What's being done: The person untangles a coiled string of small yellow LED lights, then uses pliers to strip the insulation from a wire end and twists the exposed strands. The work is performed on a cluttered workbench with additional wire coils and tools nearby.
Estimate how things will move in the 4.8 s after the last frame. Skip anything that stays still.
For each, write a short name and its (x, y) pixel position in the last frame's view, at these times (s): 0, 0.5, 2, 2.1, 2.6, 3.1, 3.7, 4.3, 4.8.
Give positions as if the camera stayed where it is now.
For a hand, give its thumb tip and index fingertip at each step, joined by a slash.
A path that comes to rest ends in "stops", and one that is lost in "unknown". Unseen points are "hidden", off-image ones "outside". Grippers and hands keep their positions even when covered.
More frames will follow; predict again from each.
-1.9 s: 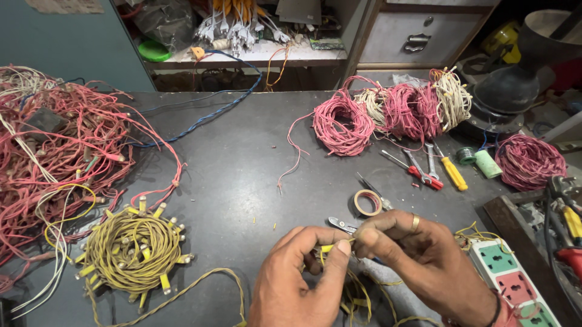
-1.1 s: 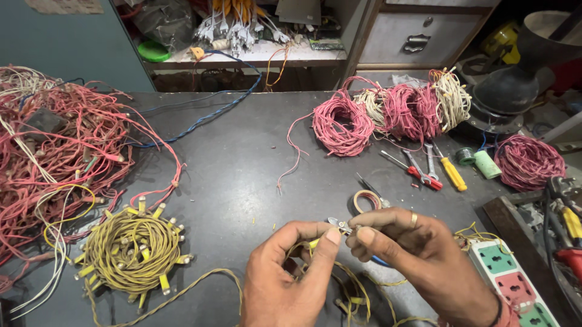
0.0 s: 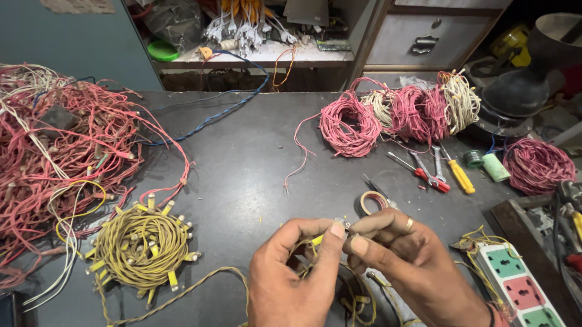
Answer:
yellow LED light string: (317, 241) (322, 242) (323, 242) (322, 242) (322, 239) (322, 238) (347, 267) (320, 236) (318, 236)
left hand: (337, 232)/(336, 227) (341, 238)/(339, 232) (338, 243)/(335, 229) (337, 243)/(336, 228) (333, 241)/(329, 228) (333, 244)/(331, 227) (334, 248)/(333, 229) (337, 237)/(329, 228) (338, 229)/(332, 227)
right hand: (364, 247)/(355, 235) (363, 247)/(354, 236) (357, 246)/(349, 230) (357, 246)/(348, 229) (356, 245)/(347, 228) (353, 250)/(344, 230) (351, 258)/(345, 239) (357, 243)/(346, 236) (359, 242)/(350, 225)

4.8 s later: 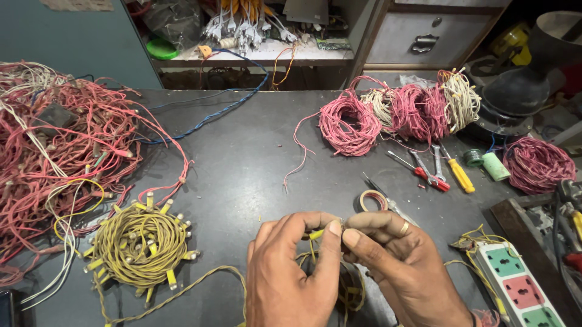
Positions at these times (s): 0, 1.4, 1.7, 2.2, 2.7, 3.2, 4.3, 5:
yellow LED light string: (316, 234) (346, 278) (327, 234) (348, 285) (350, 288) (349, 291) (327, 235) (317, 237)
left hand: (336, 228)/(331, 226) (336, 236)/(326, 228) (334, 240)/(328, 226) (332, 240)/(325, 229) (334, 243)/(324, 232) (333, 240)/(322, 228) (335, 241)/(333, 218) (334, 231)/(327, 229)
right hand: (359, 240)/(349, 224) (356, 243)/(348, 227) (357, 240)/(347, 221) (355, 245)/(347, 224) (348, 246)/(339, 227) (350, 247)/(340, 227) (359, 243)/(352, 226) (354, 245)/(350, 223)

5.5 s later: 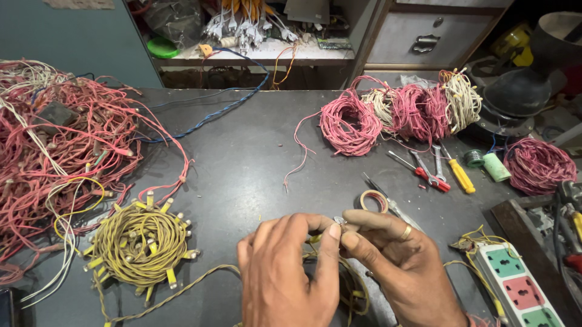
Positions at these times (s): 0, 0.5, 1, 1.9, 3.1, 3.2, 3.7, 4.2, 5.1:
yellow LED light string: (316, 239) (346, 283) (318, 239) (321, 253) (328, 246) (328, 246) (357, 300) (316, 245) (313, 239)
left hand: (334, 233)/(324, 232) (328, 230)/(319, 231) (336, 236)/(333, 222) (342, 239)/(337, 230) (348, 250)/(339, 238) (347, 251)/(338, 238) (344, 259)/(340, 247) (331, 241)/(328, 228) (328, 237)/(322, 230)
right hand: (355, 245)/(349, 220) (355, 246)/(346, 228) (358, 243)/(350, 223) (360, 245)/(354, 230) (363, 245)/(358, 235) (361, 246)/(358, 235) (360, 248)/(354, 239) (358, 242)/(345, 225) (353, 247)/(344, 225)

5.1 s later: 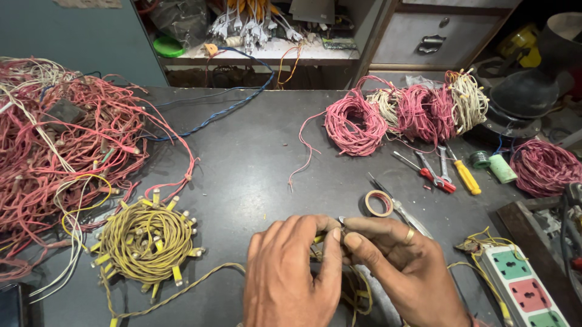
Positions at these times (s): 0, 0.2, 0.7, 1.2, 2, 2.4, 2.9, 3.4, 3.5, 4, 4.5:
yellow LED light string: (318, 239) (319, 239) (321, 240) (331, 245) (359, 290) (364, 291) (358, 244) (340, 237) (338, 240) (332, 252) (333, 251)
left hand: (334, 237)/(327, 230) (334, 237)/(327, 230) (338, 239)/(332, 232) (348, 244)/(342, 232) (347, 246)/(342, 236) (352, 251)/(349, 237) (358, 256)/(358, 228) (352, 246)/(344, 222) (353, 245)/(346, 228) (350, 249)/(349, 239) (351, 253)/(348, 244)
right hand: (358, 248)/(348, 226) (356, 252)/(349, 228) (359, 251)/(353, 235) (368, 248)/(365, 234) (360, 259)/(364, 240) (364, 259)/(367, 242) (375, 249)/(379, 238) (369, 245)/(369, 230) (370, 247)/(369, 232) (367, 254)/(365, 241) (376, 254)/(369, 242)

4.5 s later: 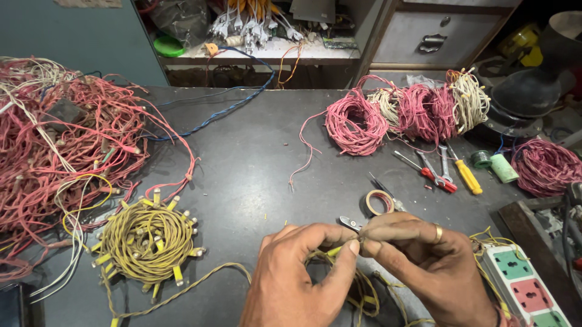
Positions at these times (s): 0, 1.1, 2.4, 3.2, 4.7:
yellow LED light string: (335, 251) (336, 260) (335, 263) (331, 266) (348, 247)
left hand: (352, 253)/(349, 244) (361, 258)/(353, 251) (356, 263)/(349, 256) (357, 265)/(346, 256) (343, 262)/(344, 237)
right hand: (377, 254)/(370, 241) (381, 254)/(372, 240) (378, 255)/(370, 243) (377, 260)/(369, 246) (382, 244)/(372, 228)

